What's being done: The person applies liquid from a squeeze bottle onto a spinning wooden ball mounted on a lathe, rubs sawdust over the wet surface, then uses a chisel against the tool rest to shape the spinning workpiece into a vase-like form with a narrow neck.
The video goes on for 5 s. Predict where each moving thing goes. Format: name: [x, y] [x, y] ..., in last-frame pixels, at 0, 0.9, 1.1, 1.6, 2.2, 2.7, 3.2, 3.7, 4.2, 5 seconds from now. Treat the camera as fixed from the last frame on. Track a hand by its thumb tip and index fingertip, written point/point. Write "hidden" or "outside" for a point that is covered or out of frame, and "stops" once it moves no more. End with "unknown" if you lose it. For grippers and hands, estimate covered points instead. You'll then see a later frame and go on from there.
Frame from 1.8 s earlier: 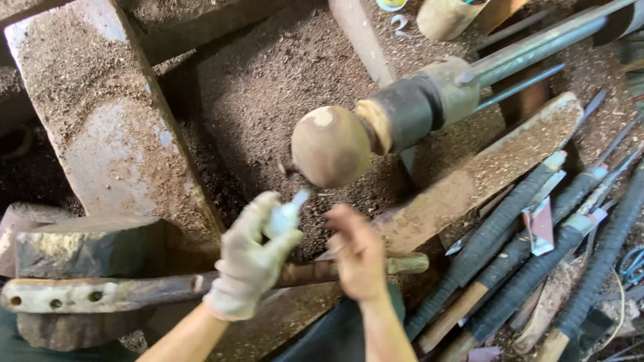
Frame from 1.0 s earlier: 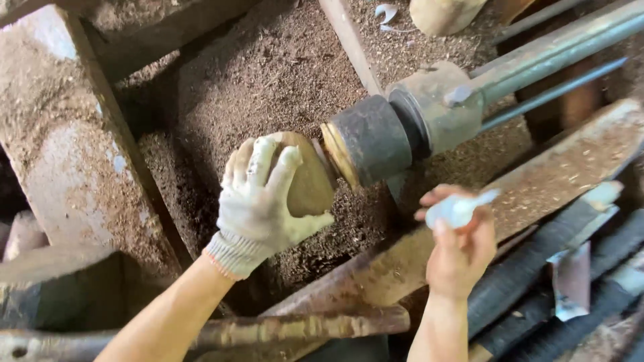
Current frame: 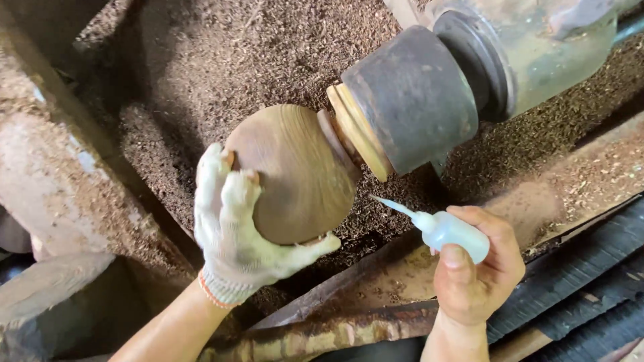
small plastic squeeze bottle: [453, 235] [443, 227] [450, 241] [442, 236] [467, 186] [449, 180] [445, 183] [461, 197] [455, 190] [459, 204]
round wooden workpiece: [289, 174] [287, 177] [289, 176] [288, 181] [308, 171] [295, 171] [298, 173] [296, 171] [298, 176] [293, 176]
left hand: [333, 233]/[247, 168] [330, 242]/[247, 166] [318, 235]/[238, 150] [316, 232]/[225, 143] [293, 220]/[241, 143] [219, 230]/[227, 157] [272, 211]/[226, 149] [294, 194]/[237, 131] [273, 175]/[235, 125] [264, 178]/[229, 127]
right hand: [457, 253]/[460, 219] [426, 235]/[459, 207] [448, 256]/[472, 224] [449, 243]/[453, 207] [459, 193]/[466, 155] [430, 184]/[442, 148] [425, 184]/[440, 147] [434, 201]/[452, 167] [432, 195]/[449, 157] [434, 206]/[452, 174]

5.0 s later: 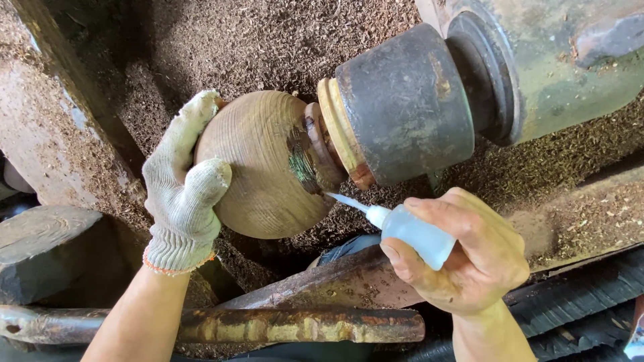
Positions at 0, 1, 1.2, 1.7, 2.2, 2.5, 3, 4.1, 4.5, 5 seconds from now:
small plastic squeeze bottle: [415, 235] [271, 268] [132, 259] [37, 157] [47, 149] [72, 159] [63, 158] [59, 158] [60, 165] [48, 156]
round wooden workpiece: [266, 164] [237, 159] stops
left hand: [219, 165]/[204, 102] [193, 294]/[160, 268] [167, 274]/[158, 220] [66, 156]/[19, 126] [73, 149]/[55, 124] [100, 154]/[78, 134] [95, 161]/[71, 131] [93, 158]/[74, 137] [90, 168]/[73, 138] [84, 161]/[64, 137]
right hand: [388, 231]/[415, 201] [240, 294]/[296, 273] [172, 308]/[177, 277] [268, 184]/[247, 148] [251, 266]/[238, 241] [189, 178]/[185, 131] [108, 65]/[170, 10] [130, 115]/[192, 82] [128, 185]/[166, 103] [230, 314]/[283, 279]

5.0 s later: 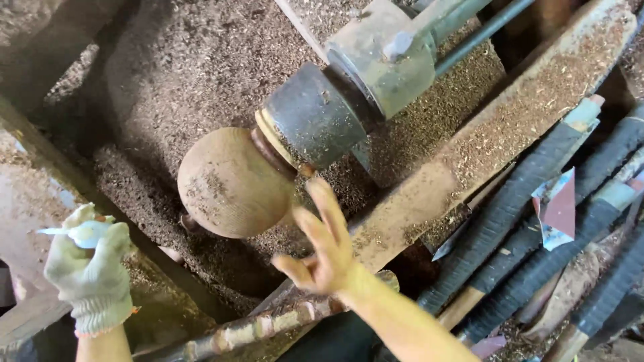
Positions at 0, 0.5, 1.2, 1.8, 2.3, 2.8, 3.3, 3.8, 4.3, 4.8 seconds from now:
small plastic squeeze bottle: [88, 234] [114, 270] [342, 176] [327, 174] [326, 159] [337, 180] [344, 192] [354, 213] [334, 244] [69, 249]
left hand: [117, 230]/[95, 217] [141, 254]/[115, 229] [206, 249]/[197, 232] [206, 238]/[186, 221] [211, 236]/[192, 224] [216, 234]/[196, 222] [211, 240]/[189, 225] [209, 236]/[183, 224] [266, 281]/[247, 256] [88, 233]/[88, 234]
right hand: [275, 263]/[300, 211] [278, 300]/[310, 247] [335, 189]/[336, 157] [310, 180]/[317, 153] [309, 165]/[315, 141] [319, 187]/[325, 159] [331, 199]/[337, 170] [342, 222]/[349, 195] [322, 263]/[336, 232] [249, 264]/[240, 240]

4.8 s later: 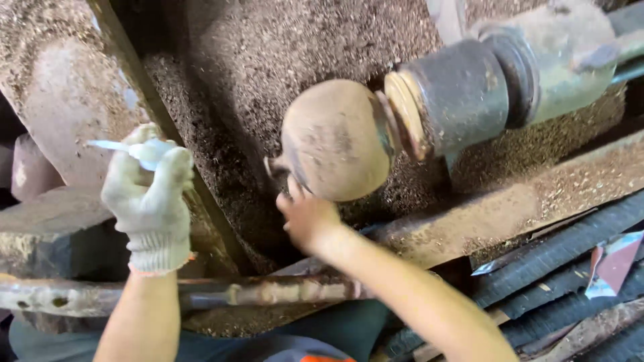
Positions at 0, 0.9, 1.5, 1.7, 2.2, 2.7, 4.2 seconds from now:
small plastic squeeze bottle: [153, 154] [180, 154] [167, 155] [167, 160] [168, 156] [168, 158] [504, 198]
left hand: [177, 144]/[175, 144] [211, 152]/[191, 143] [196, 158]/[183, 139] [197, 162]/[177, 138] [193, 161]/[181, 154] [191, 159]/[179, 151] [373, 209]/[341, 100]
right hand: [287, 225]/[283, 198] [315, 136]/[334, 100] [293, 72]/[320, 108] [354, 174]/[362, 146] [297, 100]/[318, 74] [299, 119]/[323, 47] [507, 209]/[513, 186]

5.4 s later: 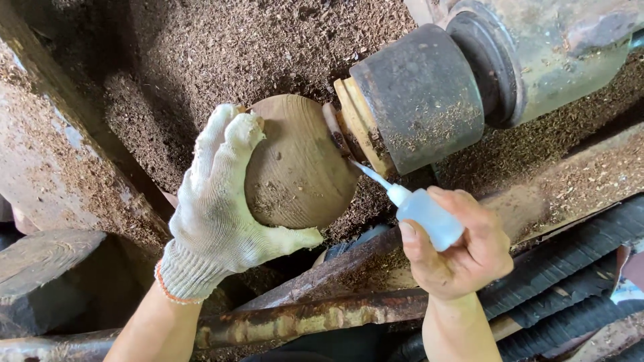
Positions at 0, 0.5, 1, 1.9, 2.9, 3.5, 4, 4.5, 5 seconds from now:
small plastic squeeze bottle: [428, 217] [419, 202] [420, 207] [422, 206] [443, 215] [451, 213] [443, 213] [442, 219] [456, 236]
round wooden workpiece: [294, 162] [294, 163] [293, 163] [289, 162] [308, 164] [300, 162] [296, 165] stops
left hand: [321, 237]/[248, 116] [323, 241]/[254, 113] [319, 239]/[252, 114] [273, 205]/[254, 84] [329, 232]/[281, 103] [324, 231]/[267, 94] [317, 230]/[260, 101] [313, 234]/[256, 103] [314, 237]/[260, 106]
right hand: [410, 220]/[443, 192] [409, 204]/[436, 173] [401, 212]/[427, 178] [404, 207]/[431, 175] [430, 223]/[451, 188] [430, 220]/[448, 190] [428, 216]/[452, 188] [427, 224]/[454, 199] [440, 243]/[469, 217]

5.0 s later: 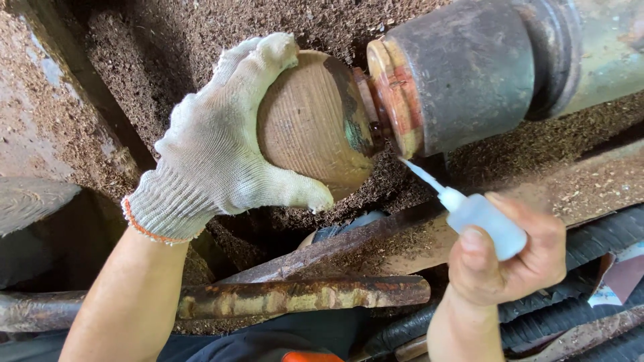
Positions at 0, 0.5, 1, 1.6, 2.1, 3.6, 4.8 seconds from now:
small plastic squeeze bottle: [484, 224] [206, 261] [79, 52] [55, 55] [57, 51] [47, 59] [335, 305]
round wooden workpiece: [313, 127] [262, 113] stops
left hand: [329, 207]/[291, 43] [247, 265]/[223, 208] [118, 54]/[67, 21] [99, 59]/[53, 12] [109, 57]/[67, 22] [106, 74]/[67, 25] outside/[341, 261]
right hand: [467, 229]/[498, 205] [222, 297]/[251, 262] [276, 205]/[253, 167] [263, 186]/[259, 176] [204, 153]/[215, 99] [186, 215]/[236, 123] [305, 310]/[342, 287]

